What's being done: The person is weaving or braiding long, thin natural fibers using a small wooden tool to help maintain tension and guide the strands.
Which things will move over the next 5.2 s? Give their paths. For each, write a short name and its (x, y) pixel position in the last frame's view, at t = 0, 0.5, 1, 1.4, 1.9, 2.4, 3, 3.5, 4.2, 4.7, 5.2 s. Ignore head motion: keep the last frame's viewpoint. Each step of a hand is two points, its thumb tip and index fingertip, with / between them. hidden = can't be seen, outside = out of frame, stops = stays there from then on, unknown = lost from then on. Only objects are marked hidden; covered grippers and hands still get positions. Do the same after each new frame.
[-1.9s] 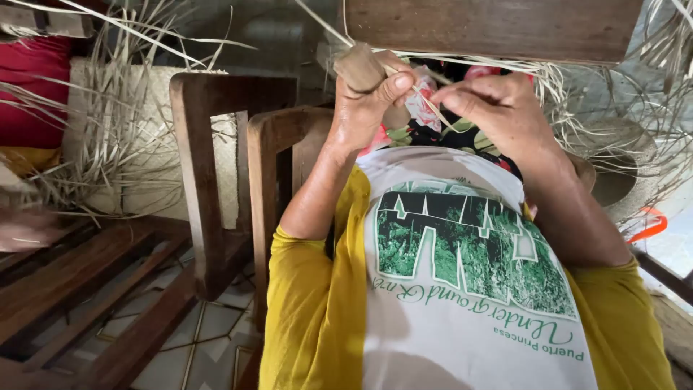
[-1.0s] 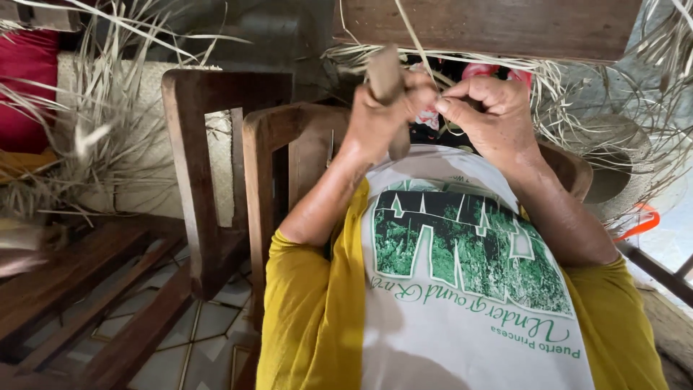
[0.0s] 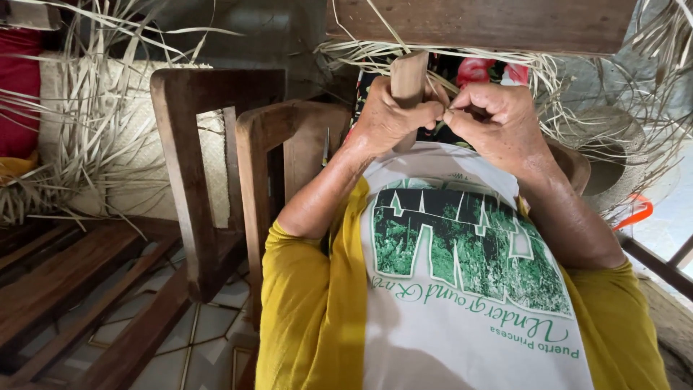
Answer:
flat wooden scraper tool: (407, 97) (410, 85) (389, 60) (390, 94) (396, 100) (359, 56) (402, 68) (397, 74) (358, 68) (399, 89) (399, 93)
small bunch of pale palm strips: (442, 92) (445, 98) (439, 94) (444, 79) (423, 69) (407, 79) (434, 65) (434, 62) (426, 78) (438, 79) (442, 83)
left hand: (448, 109)/(446, 107) (435, 98)/(444, 101) (426, 69)/(424, 71) (429, 85)/(428, 75) (420, 74)/(414, 74) (373, 20)/(373, 19) (431, 56)/(430, 49) (429, 62)/(429, 54) (375, 46)/(367, 38) (437, 87)/(432, 80) (435, 84)/(434, 79)
right hand: (451, 112)/(447, 116) (447, 115)/(452, 124) (454, 118)/(454, 126) (446, 102)/(448, 110) (432, 102)/(429, 109) (443, 131)/(442, 146) (452, 69)/(443, 70) (428, 73)/(431, 79) (453, 112)/(455, 109) (444, 101)/(447, 105) (454, 88)/(448, 100)

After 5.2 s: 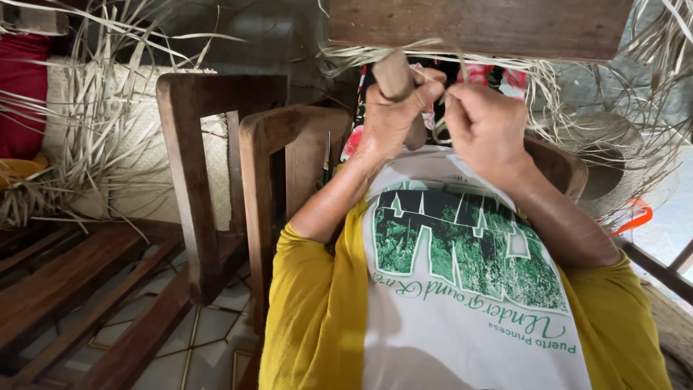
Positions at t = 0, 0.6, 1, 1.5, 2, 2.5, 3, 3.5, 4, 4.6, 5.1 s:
flat wooden scraper tool: (401, 97) (408, 99) (406, 95) (398, 83) (342, 47) (443, 76) (396, 18) (273, 1) (424, 104) (402, 81) (506, 92)
small bunch of pale palm strips: (442, 89) (445, 87) (442, 83) (440, 88) (424, 85) (442, 89) (427, 93) (402, 78) (491, 57) (457, 91) (486, 111)
left hand: (436, 89)/(434, 84) (445, 105)/(441, 101) (446, 99)/(433, 107) (429, 91)/(434, 91) (370, 39)/(366, 38) (470, 92)/(471, 51) (375, 39)/outside outside (464, 106)/(467, 85) (432, 58)/(420, 68) (529, 114)/(482, 100)
right hand: (454, 93)/(449, 105) (454, 100)/(452, 112) (452, 99)/(449, 115) (451, 106)/(450, 120) (463, 127)/(458, 131) (448, 99)/(458, 122) (453, 121)/(449, 124) (500, 117)/(479, 105) (516, 81)/(535, 25) (495, 109)/(504, 44) (494, 112)/(501, 92)

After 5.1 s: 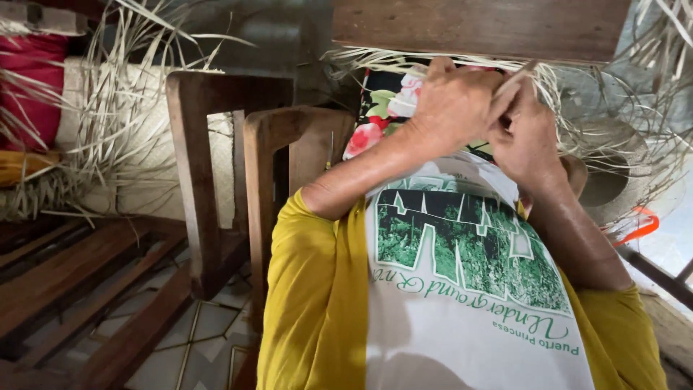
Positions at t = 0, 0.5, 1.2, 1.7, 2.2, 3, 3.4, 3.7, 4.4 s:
flat wooden scraper tool: (507, 95) (451, 56) (417, 85) (434, 69) (420, 52) (402, 30) (398, 31) (465, 74) (410, 73)
small bunch of pale palm strips: (487, 114) (462, 116) (487, 99) (473, 98) (454, 95) (457, 120) (446, 115) (457, 122) (447, 108)
left hand: (529, 117)/(482, 103) (442, 60)/(459, 31) (386, 66)/(407, 51) (424, 24)/(398, 46) unknown
right hand: (495, 115)/(502, 96) (493, 143)/(485, 150) (549, 135)/(533, 142) (499, 137)/(488, 142) (525, 172)/(517, 182) (525, 188)/(512, 182) (562, 148)/(565, 123) (434, 130)/(444, 115) (456, 120)/(449, 127)

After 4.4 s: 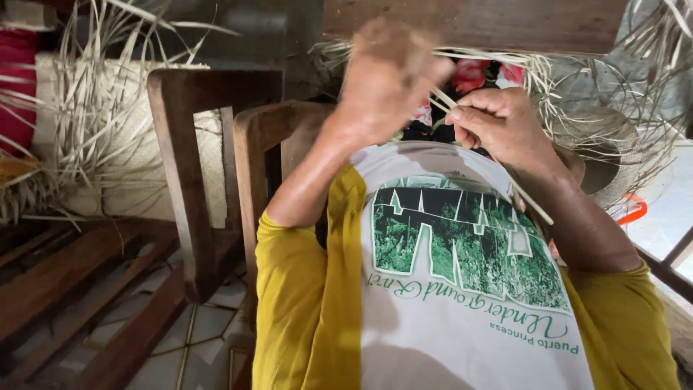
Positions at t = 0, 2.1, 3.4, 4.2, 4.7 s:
flat wooden scraper tool: (406, 67) (369, 22) (358, 52) (385, 75) (218, 7)
small bunch of pale palm strips: (444, 103) (443, 94) hidden (499, 20) (393, 37)
left hand: (456, 62)/(439, 69) outside/(342, 7) (372, 34)/(386, 40) (402, 47)/(396, 41) outside
right hand: (453, 115)/(446, 122) (519, 169)/(520, 181) (626, 148)/(619, 153) (530, 75)/(519, 93) (539, 118)/(528, 124)

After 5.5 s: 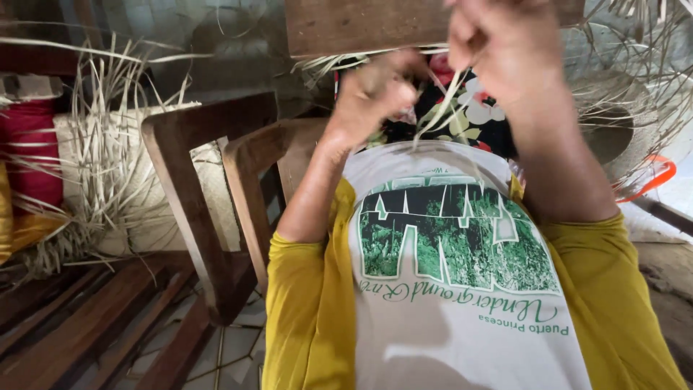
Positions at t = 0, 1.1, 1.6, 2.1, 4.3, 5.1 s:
flat wooden scraper tool: (374, 85) (324, 84) (387, 122) (279, 97) (263, 74) (358, 108)
small bunch of pale palm strips: (453, 92) (444, 61) (420, 72) (396, 73) hidden hidden
bunch of long thin palm strips: hidden hidden hidden hidden (404, 78) (404, 105)
left hand: (409, 93)/(417, 85) (362, 72)/(360, 72) (423, 114)/(422, 91) (269, 101)/(293, 81) (278, 83)/(282, 80) (361, 107)/(361, 86)
right hand: outside/(460, 12) (457, 59)/(437, 65) (428, 83)/(418, 69) (441, 72)/(436, 72) (621, 50)/(616, 76) (444, 108)/(446, 118)

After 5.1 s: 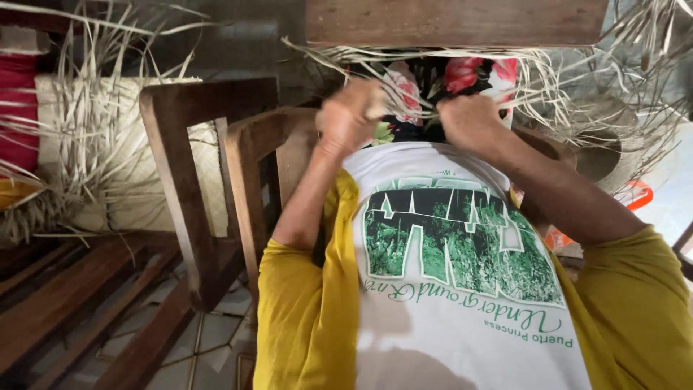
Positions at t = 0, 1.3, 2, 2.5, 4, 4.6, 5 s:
flat wooden scraper tool: (371, 105) (400, 77) (359, 70) (138, 44) (397, 46) (456, 16) (478, 11)
bunch of long thin palm strips: (417, 108) (550, 59) (458, 63) (408, 26) (449, 41) (442, 56) (414, 34)
left hand: (375, 105)/(378, 83) (419, 75)/(420, 73) (358, 24)/(357, 19) outside (429, 40)/(442, 32) (479, 25)/(463, 14) (486, 11)/outside
right hand: (455, 116)/(455, 126) outside (546, 91)/(546, 109) (629, 70)/(621, 77) (440, 66)/(447, 84) (451, 58)/(459, 82) (451, 62)/(463, 82)

